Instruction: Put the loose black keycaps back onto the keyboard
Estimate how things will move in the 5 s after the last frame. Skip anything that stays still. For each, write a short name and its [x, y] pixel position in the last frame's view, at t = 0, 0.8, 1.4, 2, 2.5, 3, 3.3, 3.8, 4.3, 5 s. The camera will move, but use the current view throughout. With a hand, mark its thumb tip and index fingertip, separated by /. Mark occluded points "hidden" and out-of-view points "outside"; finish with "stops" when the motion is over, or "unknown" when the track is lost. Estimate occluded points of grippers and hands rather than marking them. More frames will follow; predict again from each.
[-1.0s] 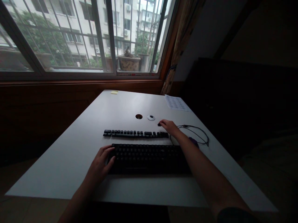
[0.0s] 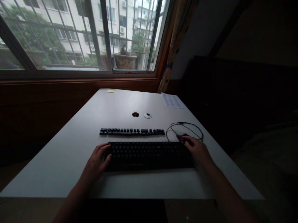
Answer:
small black keycap: [183, 141] [186, 155] hidden hidden hidden hidden hidden hidden hidden hidden
right hand: [185, 142]/[182, 138] [190, 159]/[183, 154] [188, 159]/[185, 155] [189, 159]/[185, 155] [189, 159]/[185, 155] [188, 161]/[185, 155] [187, 162]/[185, 156] [191, 165]/[189, 156] stops

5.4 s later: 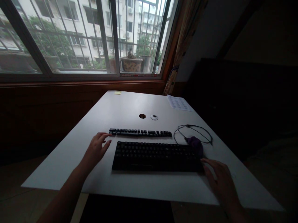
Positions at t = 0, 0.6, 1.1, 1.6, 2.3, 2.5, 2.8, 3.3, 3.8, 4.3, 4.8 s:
wide black keycap: [113, 130] [113, 129] [112, 128] [111, 128] [112, 148] [116, 159] [117, 160] [118, 159] hidden hidden hidden
left hand: [111, 140]/[113, 136] [114, 129]/[113, 129] [113, 126]/[112, 126] [113, 128]/[113, 128] [112, 150]/[115, 147] [116, 162]/[120, 158] [116, 162]/[121, 158] [116, 162]/[123, 158] [114, 162]/[118, 161] [115, 161]/[117, 161] [114, 160]/[115, 161]

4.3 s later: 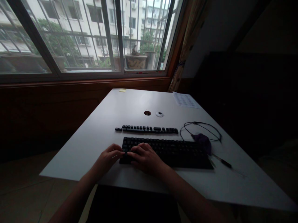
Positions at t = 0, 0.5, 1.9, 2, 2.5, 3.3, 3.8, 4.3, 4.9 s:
left hand: [121, 155]/[124, 155] [121, 155]/[122, 156] [119, 152]/[124, 148] stops
right hand: [132, 162]/[128, 153] [131, 167]/[128, 153] [132, 169]/[124, 163] [132, 173]/[124, 165] [131, 174]/[126, 160] [132, 172]/[126, 161] [132, 172]/[126, 162] [132, 172]/[127, 158] [133, 168]/[127, 158]

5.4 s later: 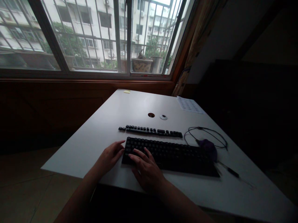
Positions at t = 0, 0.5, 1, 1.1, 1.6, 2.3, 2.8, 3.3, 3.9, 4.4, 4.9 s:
small black keycap: [127, 126] [127, 126] [127, 126] [127, 126] [127, 125] [122, 125] [126, 132] [135, 153] [136, 154] [136, 154] hidden
left hand: [123, 150]/[126, 142] [118, 136]/[121, 134] [127, 126]/[127, 125] [128, 126]/[127, 125] [128, 126]/[127, 126] [122, 126]/[122, 125] [125, 135]/[126, 134] [132, 156]/[135, 154] [133, 156]/[135, 155] [134, 157]/[136, 156] [127, 152]/[128, 148]
right hand: [136, 169]/[130, 158] [134, 171]/[129, 158] [134, 171]/[129, 159] [134, 171]/[129, 159] [134, 172]/[129, 160] [134, 171]/[129, 161] [139, 165]/[134, 158] [152, 155]/[149, 151] [152, 155]/[149, 152] [152, 155]/[148, 152] [144, 164]/[137, 159]

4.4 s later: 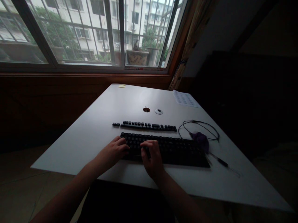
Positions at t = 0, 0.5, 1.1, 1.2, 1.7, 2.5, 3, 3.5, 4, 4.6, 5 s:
left hand: [127, 152]/[130, 151] [120, 148]/[122, 144] [118, 149]/[120, 142] [118, 149]/[120, 142] [118, 150]/[120, 141] [115, 145]/[118, 143] [108, 140]/[110, 135] [109, 141]/[111, 136] [109, 141]/[111, 137] [109, 138]/[111, 134] [120, 122]/[121, 122]
right hand: [144, 150]/[141, 147] [137, 158]/[130, 154] [133, 160]/[126, 155] [133, 160]/[127, 156] [134, 161]/[128, 154] [132, 166]/[127, 157] [133, 164]/[129, 154] [133, 164]/[128, 156] [135, 162]/[128, 153] [138, 162]/[130, 158] [142, 158]/[136, 154]

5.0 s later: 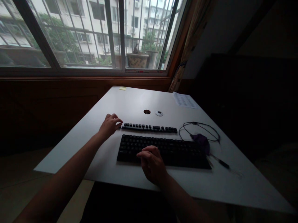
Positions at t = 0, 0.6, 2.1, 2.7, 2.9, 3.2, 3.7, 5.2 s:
small black keycap: [126, 125] [126, 124] [133, 151] [133, 151] [132, 151] hidden hidden hidden
purple cloth: [202, 142] [202, 142] [202, 142] [202, 142] [202, 142] [202, 142] [200, 140] [147, 161]
left hand: [122, 124]/[122, 124] [125, 124]/[126, 124] [132, 154]/[133, 152] [132, 154]/[133, 151] [131, 153]/[132, 151] [132, 155]/[131, 151] [138, 153]/[136, 149] [145, 153]/[143, 152]
right hand: [144, 160]/[138, 156] [145, 159]/[141, 156] [151, 152]/[147, 147] [148, 152]/[144, 151] [147, 152]/[145, 151] [165, 142]/[163, 140] [202, 144]/[203, 142] [147, 154]/[146, 151]

